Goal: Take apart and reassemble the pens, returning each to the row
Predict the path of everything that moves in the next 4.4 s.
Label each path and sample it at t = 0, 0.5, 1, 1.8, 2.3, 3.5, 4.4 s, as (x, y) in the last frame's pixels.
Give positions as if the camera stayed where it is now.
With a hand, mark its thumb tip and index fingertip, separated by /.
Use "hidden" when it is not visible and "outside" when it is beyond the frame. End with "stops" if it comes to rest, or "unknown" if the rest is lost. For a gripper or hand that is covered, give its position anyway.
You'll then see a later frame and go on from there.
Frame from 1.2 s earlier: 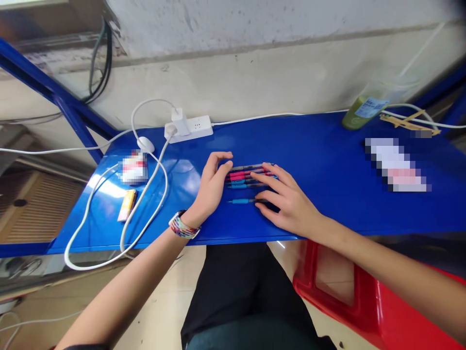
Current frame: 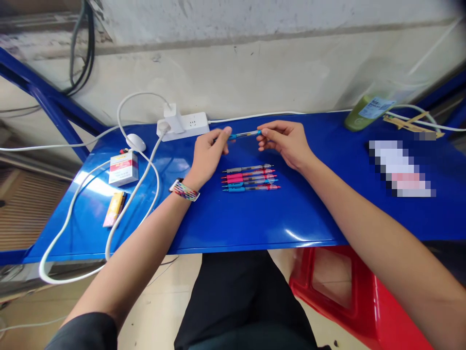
left hand: (235, 129)/(232, 138) (233, 130)/(231, 141) (229, 138)/(223, 133) (222, 129)/(221, 137) (223, 123)/(220, 140) (235, 141)/(228, 126) (234, 138)/(234, 135)
right hand: (256, 126)/(261, 129) (258, 131)/(260, 132) (262, 127)/(265, 130) (280, 121)/(280, 124) (282, 117)/(284, 123) (261, 130)/(263, 132) (265, 125)/(264, 127)

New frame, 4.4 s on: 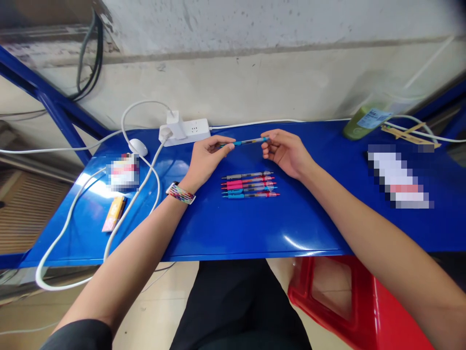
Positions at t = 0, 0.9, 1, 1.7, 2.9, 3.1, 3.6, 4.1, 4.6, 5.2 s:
blue-grip pen with blue top: (246, 142) (250, 139) (249, 141) (250, 141) (251, 141) (250, 141) (251, 140) (249, 157) (250, 171) (249, 174)
left hand: (235, 146)/(235, 143) (239, 147)/(232, 142) (239, 147)/(232, 142) (240, 148)/(233, 143) (240, 148)/(232, 144) (239, 148)/(231, 144) (237, 147)/(229, 144) (241, 161)/(238, 157) (240, 171)/(241, 171) (240, 166)/(241, 171)
right hand: (266, 135)/(265, 136) (278, 132)/(267, 134) (277, 135)/(269, 135) (279, 134)/(272, 130) (278, 131)/(268, 133) (278, 132)/(267, 133) (276, 132)/(265, 131) (260, 155)/(259, 153) (262, 170)/(260, 169) (258, 169)/(256, 173)

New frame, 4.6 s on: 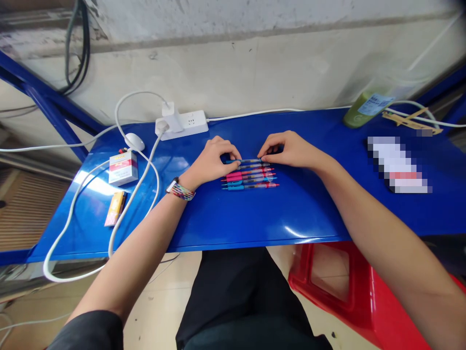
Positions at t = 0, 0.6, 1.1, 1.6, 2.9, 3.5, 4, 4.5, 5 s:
blue-grip pen with red top: (250, 187) (250, 187) (242, 188) (244, 190) (250, 143) (244, 134) (243, 132) (243, 128) (243, 128)
left hand: (239, 163)/(240, 163) (238, 158)/(240, 163) (238, 156)/(238, 163) (238, 157)/(238, 164) (242, 145)/(237, 154) (238, 137)/(234, 139) (224, 126)/(227, 136) (223, 129)/(222, 128) (220, 134)/(219, 127)
right hand: (261, 161)/(259, 160) (257, 160)/(255, 164) (242, 191)/(247, 195) (244, 192)/(243, 193) (257, 135)/(258, 143) (260, 132)/(264, 130) (261, 131)/(265, 128) (268, 119)/(274, 128) (273, 123)/(276, 124)

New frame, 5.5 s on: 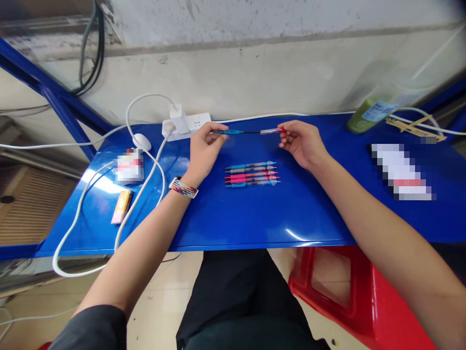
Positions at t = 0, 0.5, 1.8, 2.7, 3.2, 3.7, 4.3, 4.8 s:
left hand: (227, 138)/(226, 131) (237, 134)/(233, 147) (239, 141)/(241, 137) (243, 143)/(238, 136) stops
right hand: (281, 127)/(283, 128) (266, 135)/(270, 134) (268, 137)/(270, 134) (282, 122)/(278, 124) (283, 122)/(283, 126) (283, 125)/(282, 125) (285, 123)/(278, 121) (283, 121)/(277, 121)

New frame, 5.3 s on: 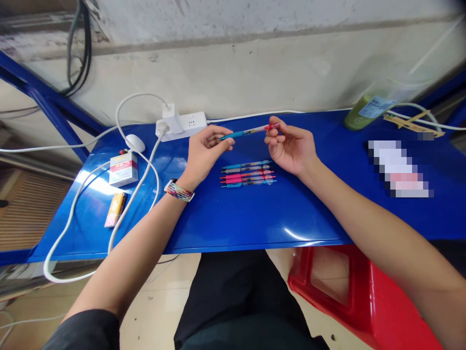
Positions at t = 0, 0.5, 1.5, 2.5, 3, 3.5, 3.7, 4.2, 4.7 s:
blue-grip pen with red top: (249, 131) (249, 132) (247, 160) stops
blue-grip pen with blue top: (248, 183) (248, 183) (248, 183) (248, 183) (241, 185) (240, 186) (242, 188) (243, 190) (248, 148)
left hand: (237, 141)/(230, 136) (238, 141)/(231, 136) (235, 162)/(237, 164) (233, 158)/(239, 156) (232, 156)/(238, 153) (233, 154)/(237, 153) (232, 154)/(237, 153) (233, 150)/(238, 152) (245, 148)/(240, 149)
right hand: (274, 121)/(271, 120) (276, 119)/(272, 119) (260, 158)/(256, 160) (252, 165)/(256, 171) (244, 184)/(250, 189) (240, 191)/(245, 192) (241, 187)/(249, 192) (243, 189)/(243, 193) (252, 147)/(251, 149)

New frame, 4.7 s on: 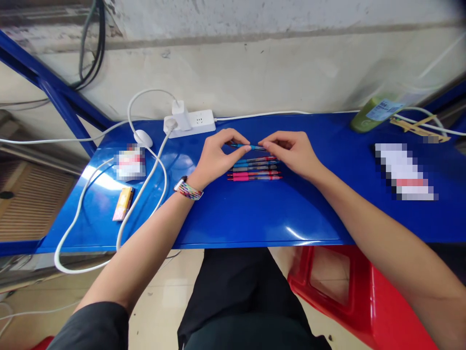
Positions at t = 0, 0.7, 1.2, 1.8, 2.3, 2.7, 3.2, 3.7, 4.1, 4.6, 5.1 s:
blue-grip pen with blue top: (256, 147) (253, 138) (252, 138) (252, 135) (252, 131) (254, 127) (256, 127) (257, 127) (257, 127) (255, 136) (255, 134)
left hand: (254, 147)/(248, 147) (240, 136)/(239, 140) (241, 131)/(236, 134) (237, 127)/(234, 140) (230, 121)/(227, 144) (229, 130)/(228, 126) (228, 123)/(226, 131) (228, 122)/(225, 134) (229, 122)/(226, 133) (239, 128)/(233, 150) (239, 134)/(240, 131)
right hand: (261, 145)/(259, 148) (267, 136)/(271, 137) (267, 135)/(269, 135) (269, 131)/(273, 131) (273, 129)/(276, 129) (283, 121)/(286, 126) (288, 116)/(291, 124) (289, 116)/(292, 124) (288, 112)/(291, 125) (272, 126)/(277, 133) (272, 126)/(276, 132)

